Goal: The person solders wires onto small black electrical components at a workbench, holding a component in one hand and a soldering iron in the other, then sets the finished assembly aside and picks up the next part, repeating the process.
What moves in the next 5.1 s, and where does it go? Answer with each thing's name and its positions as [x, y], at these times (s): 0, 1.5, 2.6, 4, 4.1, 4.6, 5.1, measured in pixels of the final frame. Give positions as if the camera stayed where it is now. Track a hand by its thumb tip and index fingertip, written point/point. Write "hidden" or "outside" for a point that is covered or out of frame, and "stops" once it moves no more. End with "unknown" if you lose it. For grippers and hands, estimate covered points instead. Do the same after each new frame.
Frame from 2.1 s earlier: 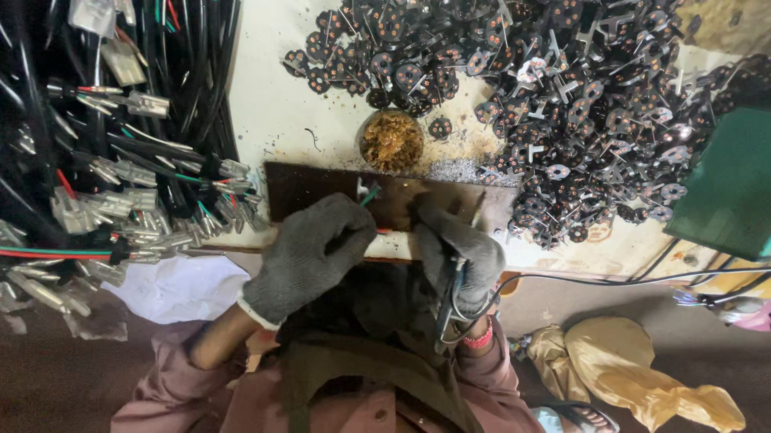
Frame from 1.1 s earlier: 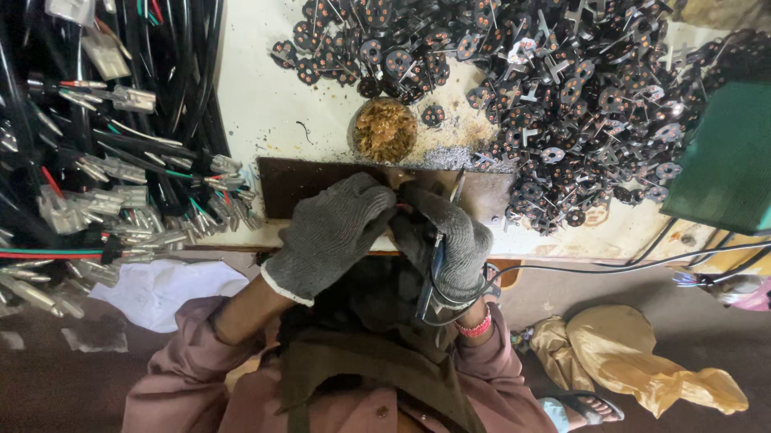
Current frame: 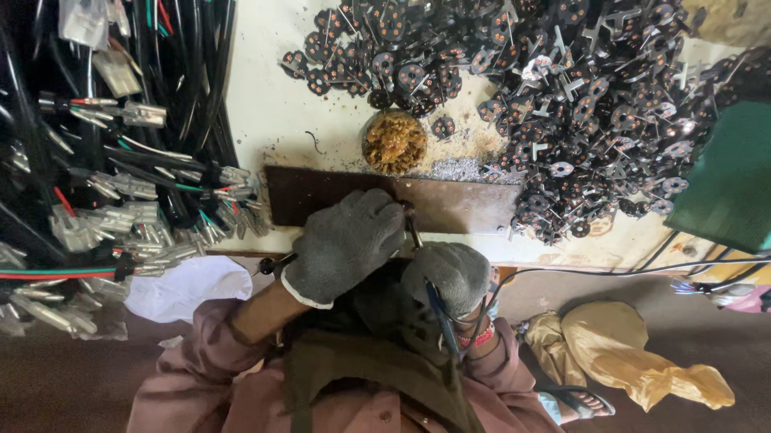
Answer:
soldering iron with blue handle: [434, 292] [458, 278] [447, 283] [424, 274] [422, 268] [481, 268] [444, 259]
black cable with coloured wires: [284, 260] [284, 259] [285, 257] [251, 268] [251, 267] [273, 258] [293, 259]
small round black component: [407, 210] [406, 207] [406, 208] [370, 205] [369, 203] [397, 209] [417, 209]
left hand: [401, 226]/[393, 217] [403, 227]/[394, 220] [401, 224]/[395, 219] [362, 212]/[357, 210] [362, 210]/[358, 209] [390, 225]/[387, 215] [414, 251]/[411, 218]
right hand: [419, 269]/[420, 257] [429, 259]/[438, 258] [427, 255]/[442, 249] [431, 244]/[428, 215] [432, 238]/[427, 213] [462, 245]/[459, 246] [433, 225]/[435, 221]

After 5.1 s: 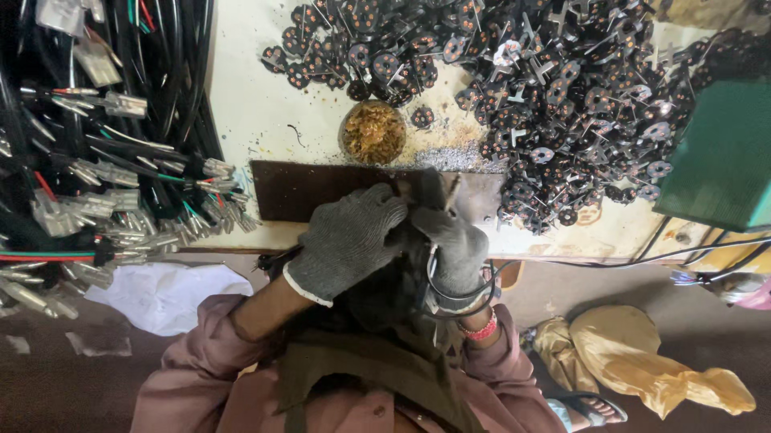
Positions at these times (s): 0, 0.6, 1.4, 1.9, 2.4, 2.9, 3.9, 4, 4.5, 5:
soldering iron with blue handle: [434, 253] [489, 247] [483, 238] [480, 236] [522, 267] [447, 260] [443, 275] [444, 277] [459, 261] [467, 245]
black cable with coloured wires: [283, 256] [569, 2] hidden hidden hidden hidden hidden hidden hidden hidden
black cable with coloured wires: hidden hidden hidden hidden [395, 257] [385, 224] [376, 225] [383, 234] [388, 235] [342, 168]
small round black component: [434, 183] [434, 183] [434, 183] [434, 183] [434, 183] [434, 183] [434, 183] [434, 183] [434, 183] [427, 197]
left hand: [404, 247]/[399, 213] [476, 143]/[469, 105] outside [190, 48]/outside [361, 286]/[381, 254] [371, 239]/[369, 223] [376, 236]/[379, 225] [376, 242]/[379, 230] [387, 242]/[380, 235] [348, 174]/[334, 165]
right hand: [422, 219]/[424, 215] [466, 215]/[492, 208] [461, 203]/[477, 205] [457, 205]/[475, 198] [477, 214]/[471, 216] [414, 226]/[432, 214] [392, 246]/[404, 231] [395, 254]/[425, 230] [419, 233]/[445, 229] [429, 211]/[461, 208]

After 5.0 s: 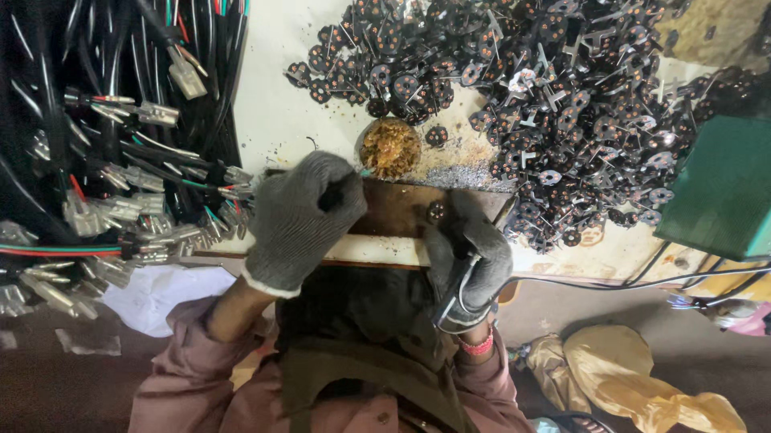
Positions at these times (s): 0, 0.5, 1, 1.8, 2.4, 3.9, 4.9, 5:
soldering iron with blue handle: [473, 261] [464, 267] [446, 287] [446, 287] [450, 285] [450, 286] [452, 277] [448, 283]
black cable with coloured wires: [355, 180] [382, 223] [387, 223] [388, 219] [389, 220] [277, 263] stops
small round black component: [436, 212] [404, 207] [404, 207] [404, 207] [406, 205] [411, 212] [408, 208] [407, 207]
left hand: [361, 186]/[347, 177] [390, 226]/[382, 220] [392, 228]/[382, 224] [394, 222]/[388, 214] [393, 224]/[389, 215] [402, 227]/[395, 211] stops
right hand: [437, 225]/[469, 225] [432, 248]/[435, 224] [431, 267]/[447, 251] [429, 266]/[435, 253] [426, 272]/[434, 257] [433, 265]/[441, 245] [431, 263]/[437, 246] [429, 267]/[434, 250]

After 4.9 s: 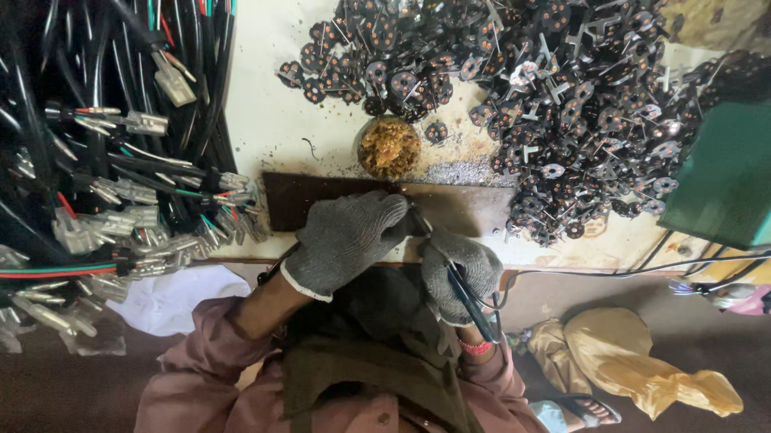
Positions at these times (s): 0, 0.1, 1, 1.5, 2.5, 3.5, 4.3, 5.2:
soldering iron with blue handle: [454, 272] [450, 278] [509, 301] [468, 269] [469, 270] [463, 265] [467, 268] [431, 265]
black cable with coloured wires: [279, 262] [280, 264] [265, 261] [275, 257] [388, 229] [384, 228] [343, 142] [387, 230]
small round black component: [408, 206] [407, 204] [391, 219] [401, 220] [409, 198] [395, 202] [331, 119] [399, 211]
left hand: [403, 229]/[397, 212] [402, 225]/[396, 213] [388, 230]/[381, 228] [395, 233]/[384, 230] [399, 237]/[384, 217] [393, 241]/[388, 232] [355, 155]/[344, 147] [392, 249]/[390, 237]
right hand: [433, 259]/[439, 241] [431, 262]/[435, 244] [512, 292]/[490, 255] [453, 234]/[463, 220] [417, 239]/[429, 234] [424, 238]/[430, 216] [434, 235]/[454, 228] [401, 243]/[413, 216]

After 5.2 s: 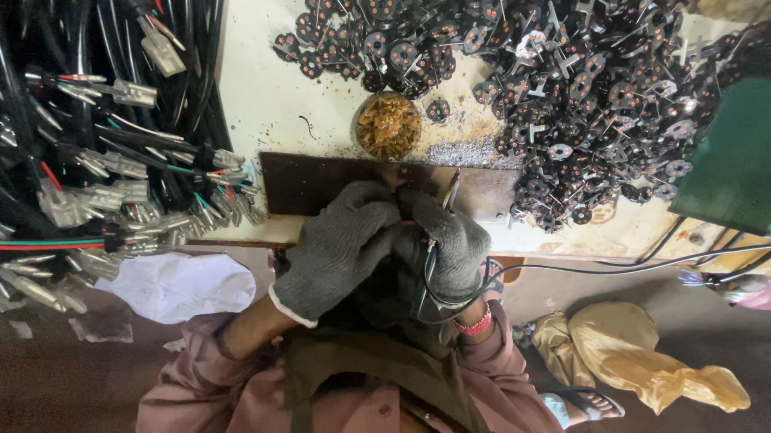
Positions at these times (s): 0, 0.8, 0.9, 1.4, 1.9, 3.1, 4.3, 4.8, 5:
soldering iron with blue handle: [432, 250] [439, 248] [442, 248] [434, 250] [439, 246] [436, 283] [447, 276] [439, 275] [439, 275]
black cable with coloured wires: [388, 214] [386, 212] [386, 212] [390, 210] [274, 249] [272, 252] [267, 252] stops
left hand: [392, 233]/[390, 221] [388, 210]/[381, 199] [387, 211]/[383, 197] [389, 207]/[381, 202] [393, 208]/[386, 199] [395, 228]/[397, 206] [392, 221]/[391, 200] [396, 219]/[390, 199] [396, 212]/[390, 198]
right hand: [402, 228]/[414, 200] [411, 216]/[417, 194] [409, 226]/[419, 202] [408, 225]/[421, 226] [404, 216]/[422, 208] [414, 263]/[422, 252] [417, 262]/[428, 248] [414, 257]/[422, 252] [417, 254]/[425, 248]

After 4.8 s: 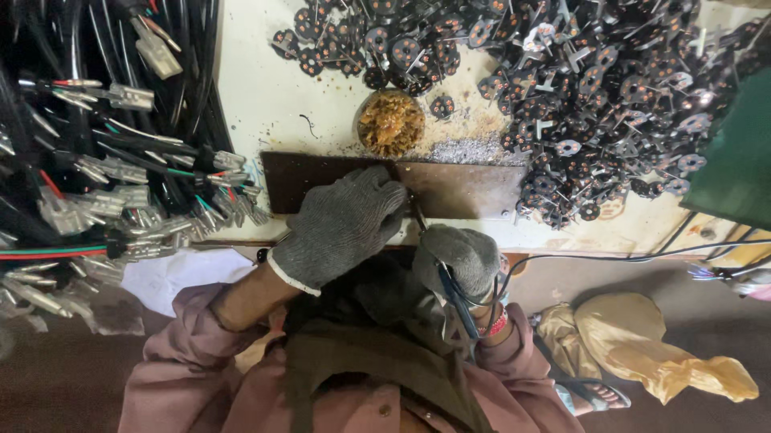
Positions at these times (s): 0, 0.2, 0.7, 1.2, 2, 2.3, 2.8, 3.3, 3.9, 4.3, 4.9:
soldering iron with blue handle: [443, 272] [443, 272] [446, 273] [499, 292] [431, 249] [502, 247] [490, 282] [446, 235] [476, 240] [475, 239] [484, 231]
black cable with coloured wires: [272, 249] [270, 246] [274, 246] [258, 254] [365, 191] [362, 184] [287, 245] [287, 244] outside outside hidden
small round black component: [408, 197] [409, 195] [409, 202] [390, 193] [379, 186] [377, 182] [414, 197] [415, 192] [439, 2] outside hidden
left hand: [400, 217]/[394, 197] [399, 210]/[393, 195] [399, 213]/[393, 198] [382, 201]/[375, 195] [369, 192]/[363, 188] [369, 192]/[364, 190] [406, 206]/[400, 202] [408, 222]/[405, 194] [394, 181]/[396, 89] [197, 127]/[143, 109] [212, 92]/[194, 80]
right hand: [418, 254]/[426, 249] [421, 251]/[429, 245] [425, 248]/[431, 251] [469, 244]/[471, 242] [437, 218]/[428, 199] [476, 202]/[492, 189] [469, 238]/[461, 242] [419, 205]/[431, 199] [461, 198]/[479, 186] [441, 195]/[467, 181] [457, 192]/[477, 185]

